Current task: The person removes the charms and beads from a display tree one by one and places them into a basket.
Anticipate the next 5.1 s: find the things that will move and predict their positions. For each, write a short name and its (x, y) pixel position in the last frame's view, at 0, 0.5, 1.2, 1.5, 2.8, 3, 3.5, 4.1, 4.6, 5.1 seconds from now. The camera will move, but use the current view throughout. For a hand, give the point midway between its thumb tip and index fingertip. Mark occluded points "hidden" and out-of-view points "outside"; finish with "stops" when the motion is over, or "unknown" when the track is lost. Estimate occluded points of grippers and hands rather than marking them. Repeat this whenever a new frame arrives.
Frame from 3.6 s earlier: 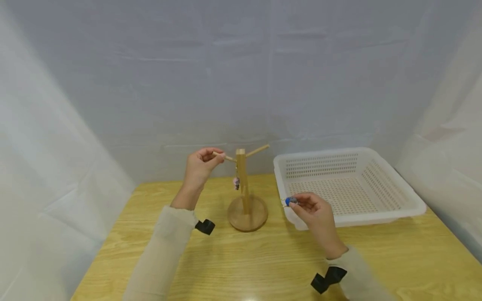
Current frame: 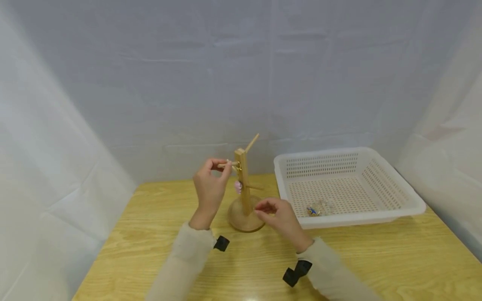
pink charm keychain: (238, 186) (238, 186) (238, 186) (238, 186) (238, 186) (238, 186) (238, 186) (247, 189) stops
left hand: (223, 162) (224, 162) (226, 161) (228, 164) (222, 173) stops
right hand: (249, 208) (240, 201) (239, 201) (239, 200) (245, 192) stops

